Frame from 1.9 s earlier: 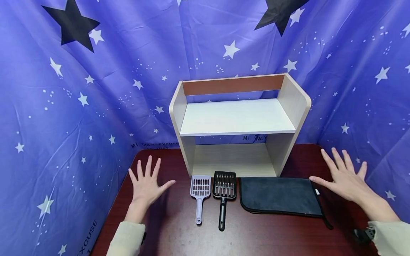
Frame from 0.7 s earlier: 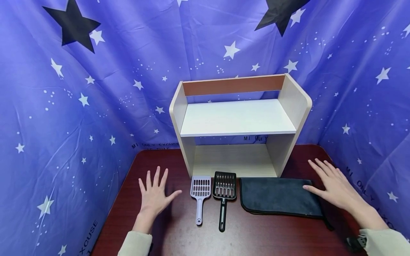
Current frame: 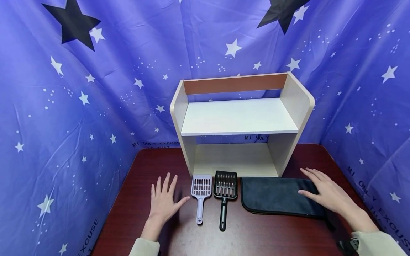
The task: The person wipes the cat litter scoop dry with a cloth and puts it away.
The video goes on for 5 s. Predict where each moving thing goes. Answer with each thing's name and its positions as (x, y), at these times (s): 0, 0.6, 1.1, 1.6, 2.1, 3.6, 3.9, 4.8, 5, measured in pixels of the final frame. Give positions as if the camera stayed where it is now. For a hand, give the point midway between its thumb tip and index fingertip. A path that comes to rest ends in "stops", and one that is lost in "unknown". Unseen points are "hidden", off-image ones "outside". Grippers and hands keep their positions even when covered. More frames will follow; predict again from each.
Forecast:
dark gray cloth: (282, 196) (282, 196) (282, 196) (282, 196) (282, 196) (280, 200) (276, 200) (272, 194) (269, 193)
left hand: (185, 188) (196, 191) (209, 193) (217, 197) (222, 204) (227, 214) (227, 215) (222, 213) (221, 212)
right hand: (304, 181) (298, 185) (289, 185) (282, 185) (276, 182) (279, 187) (278, 188) (279, 180) (278, 179)

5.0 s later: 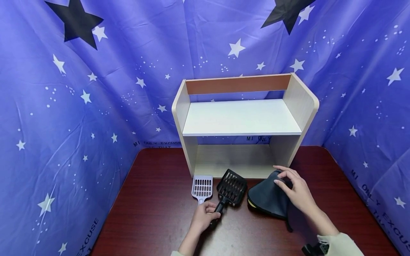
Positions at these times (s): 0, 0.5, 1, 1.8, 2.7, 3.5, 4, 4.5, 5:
black cat litter scoop: (229, 193) (224, 188) (221, 181) (228, 182) (234, 189) (239, 194) stops
dark gray cloth: (271, 196) (265, 194) (261, 192) (261, 195) (258, 199) stops
left hand: (221, 214) (216, 207) (213, 202) (213, 198) (217, 200) (225, 203) (227, 204) stops
right hand: (280, 181) (276, 179) (273, 180) (265, 184) (261, 186) (256, 186) (257, 185) (259, 183) (261, 181)

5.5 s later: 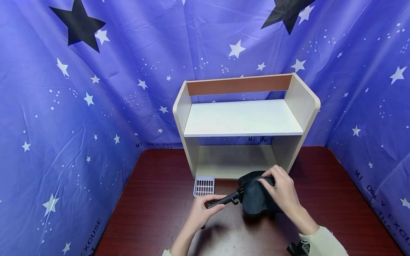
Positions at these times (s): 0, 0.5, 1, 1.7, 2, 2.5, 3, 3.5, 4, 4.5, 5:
black cat litter scoop: (243, 192) (241, 189) (239, 186) (236, 187) (237, 188) (238, 188) (239, 189) (240, 190) (241, 189) (236, 188) (231, 186)
dark gray cloth: (259, 196) (259, 193) (259, 189) (261, 187) (256, 191) (250, 195) (249, 195) (248, 195) (248, 193) (250, 193) (254, 190)
left hand: (228, 203) (226, 201) (224, 200) (220, 200) (222, 200) (224, 200) (225, 201) (226, 202) (227, 202) (221, 201) (215, 200)
right hand: (265, 179) (267, 177) (269, 175) (269, 176) (262, 180) (254, 182) (254, 182) (255, 182) (256, 180) (260, 177) (264, 173)

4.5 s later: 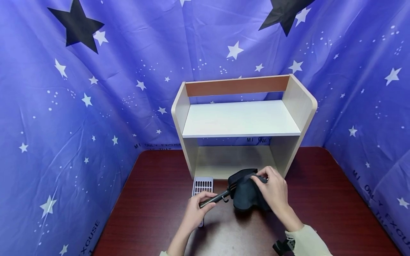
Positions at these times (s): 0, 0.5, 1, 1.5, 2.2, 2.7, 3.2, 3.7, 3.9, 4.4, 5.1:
black cat litter scoop: (235, 188) (230, 187) (224, 185) (221, 183) (222, 183) (229, 187) (236, 192) (236, 191) (236, 191) (234, 191) (228, 186)
dark gray cloth: (249, 193) (253, 190) (260, 185) (266, 182) (270, 181) (268, 180) (257, 177) (249, 178) (247, 179) (248, 182) (252, 183)
left hand: (220, 202) (214, 201) (207, 200) (205, 195) (204, 194) (209, 196) (215, 199) (215, 197) (215, 197) (213, 196) (208, 193)
right hand: (258, 177) (263, 173) (271, 171) (278, 168) (280, 167) (275, 167) (266, 168) (259, 169) (255, 170) (253, 175) (258, 174)

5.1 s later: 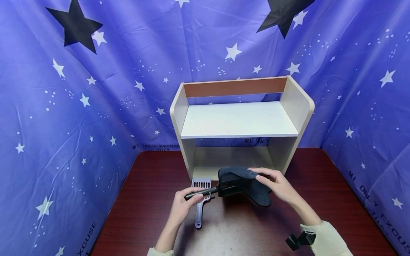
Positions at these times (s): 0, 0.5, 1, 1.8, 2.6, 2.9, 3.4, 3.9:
black cat litter scoop: (227, 187) (222, 183) (220, 179) (231, 192) (234, 198) (234, 197) (231, 193) (227, 188)
dark gray cloth: (250, 183) (252, 184) (255, 185) (251, 178) (237, 189) (240, 190) (247, 187) (250, 186)
left hand: (206, 194) (203, 191) (199, 189) (208, 197) (213, 201) (213, 200) (209, 198) (206, 195)
right hand: (256, 174) (262, 174) (266, 174) (261, 165) (236, 186) (239, 182) (245, 179) (251, 174)

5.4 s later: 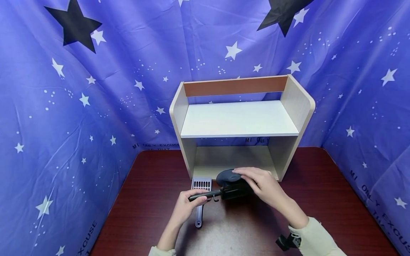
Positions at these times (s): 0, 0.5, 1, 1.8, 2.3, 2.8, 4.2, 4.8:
black cat litter scoop: (230, 191) (229, 190) (226, 187) (223, 184) (219, 177) (220, 167) (222, 169) (218, 167)
dark gray cloth: (237, 180) (234, 180) (242, 182) (247, 182) (249, 187) (246, 185) (243, 178) (239, 188)
left hand: (210, 196) (209, 196) (206, 194) (202, 191) (198, 188) (202, 183) (221, 190) (220, 188)
right hand: (241, 175) (238, 184) (245, 178) (252, 173) (256, 174) (256, 170) (249, 168) (243, 179)

